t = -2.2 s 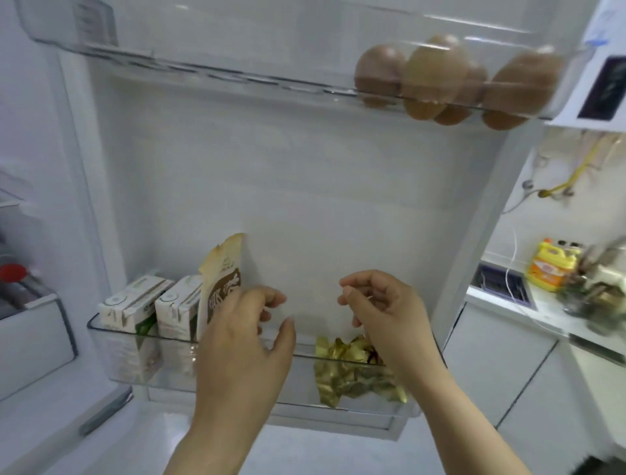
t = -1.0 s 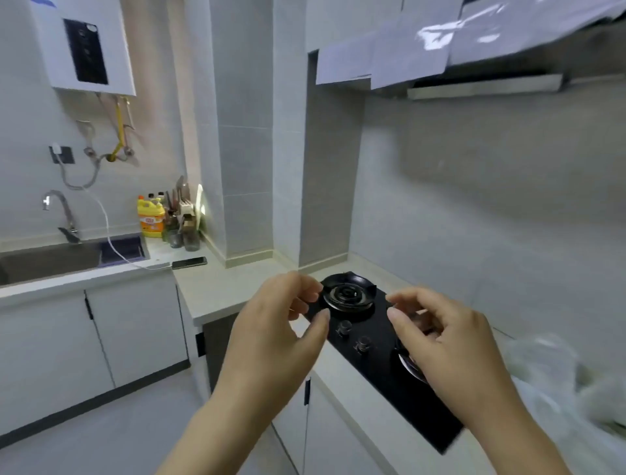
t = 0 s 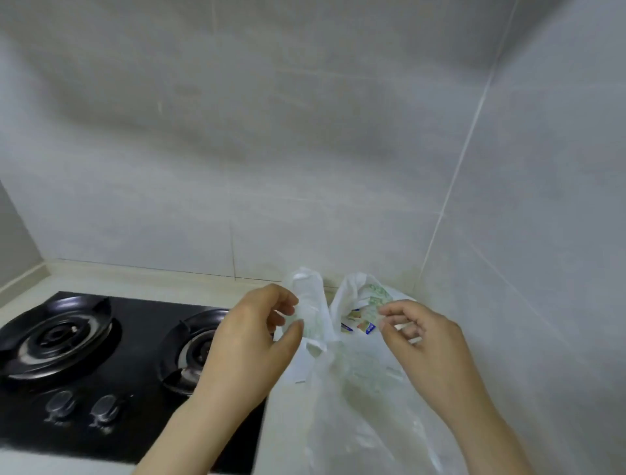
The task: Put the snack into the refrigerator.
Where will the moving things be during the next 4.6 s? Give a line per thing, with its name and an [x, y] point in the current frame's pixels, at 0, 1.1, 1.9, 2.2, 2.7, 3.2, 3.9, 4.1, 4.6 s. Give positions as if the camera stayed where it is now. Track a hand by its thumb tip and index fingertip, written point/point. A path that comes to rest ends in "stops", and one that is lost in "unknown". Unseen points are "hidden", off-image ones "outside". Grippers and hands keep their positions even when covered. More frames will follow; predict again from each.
small blue and gold butter packets: [346, 327] [346, 327] [346, 327] [346, 327] [348, 327] [349, 331] [362, 309] [360, 303] [357, 309]
small blue and gold butter packets: [366, 327] [366, 327] [366, 327] [366, 327] [366, 327] [397, 310] [393, 318] stops
left hand: [300, 318]/[300, 305] [345, 308]/[349, 302] [355, 325]/[346, 308] [357, 327]/[348, 310] [356, 318]/[353, 311] [351, 322]/[348, 321] [368, 305]/[366, 285] [366, 301]/[365, 277] [359, 304]/[361, 290]
right hand: [383, 325]/[376, 318] [391, 330]/[387, 323] [380, 332]/[377, 328] [371, 320]/[369, 314] [365, 328]/[366, 317] [392, 312]/[397, 302] [388, 321]/[392, 317] stops

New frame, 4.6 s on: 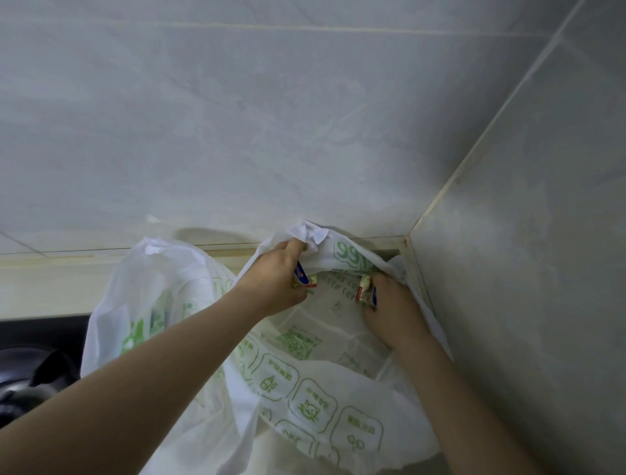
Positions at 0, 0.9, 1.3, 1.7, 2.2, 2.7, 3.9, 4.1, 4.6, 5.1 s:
small blue and gold butter packets: [304, 278] [307, 294] [308, 297] [310, 300] [321, 298] [305, 297] [139, 351] [23, 400] hidden hidden
small blue and gold butter packets: [367, 292] [364, 315] [378, 310] [368, 322] [372, 315] [370, 325] [324, 317] [259, 353] outside hidden
left hand: [304, 282]/[307, 248] [300, 309]/[310, 290] [307, 305]/[311, 275] [302, 298]/[304, 286] [323, 305]/[320, 287] [313, 311]/[309, 300] [75, 330]/[135, 345] outside unknown
right hand: [366, 299]/[369, 282] [359, 327]/[360, 299] [369, 318]/[376, 294] [367, 330]/[371, 304] [365, 317]/[374, 301] [369, 324]/[380, 304] [289, 328]/[280, 307] [195, 380]/[187, 354] unknown

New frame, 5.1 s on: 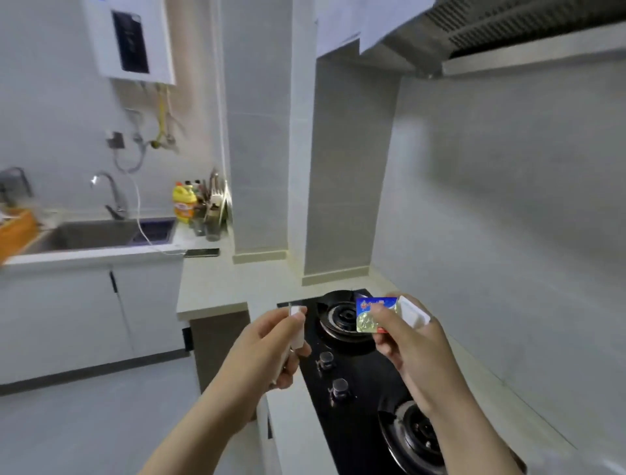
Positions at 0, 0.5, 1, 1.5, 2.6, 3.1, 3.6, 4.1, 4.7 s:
small blue and gold butter packets: [294, 331] outside hidden hidden hidden hidden hidden hidden hidden
small blue and gold butter packets: [383, 314] outside hidden hidden outside hidden hidden hidden hidden
left hand: [303, 309]/[316, 314] outside unknown
right hand: [371, 308]/[372, 308] outside unknown

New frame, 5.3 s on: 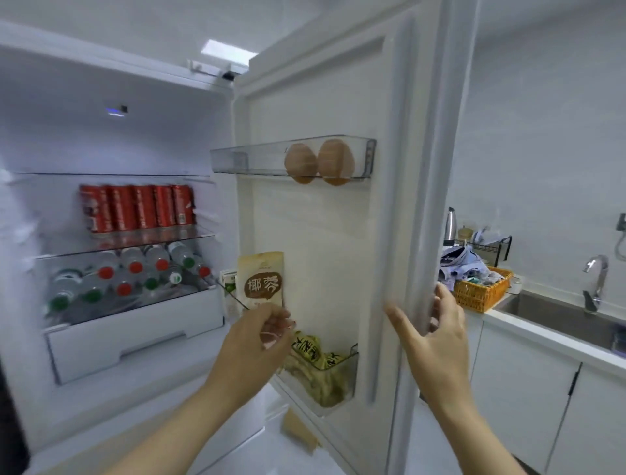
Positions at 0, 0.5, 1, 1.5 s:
white refrigerator door: [323, 235] [202, 260] [156, 230] [158, 221]
left hand: [292, 331]/[293, 320] [170, 368]/[155, 335] [30, 320]/outside outside
right hand: [387, 307]/[431, 278] [252, 310]/[243, 310] [108, 292]/[123, 258] [79, 295]/[109, 225]

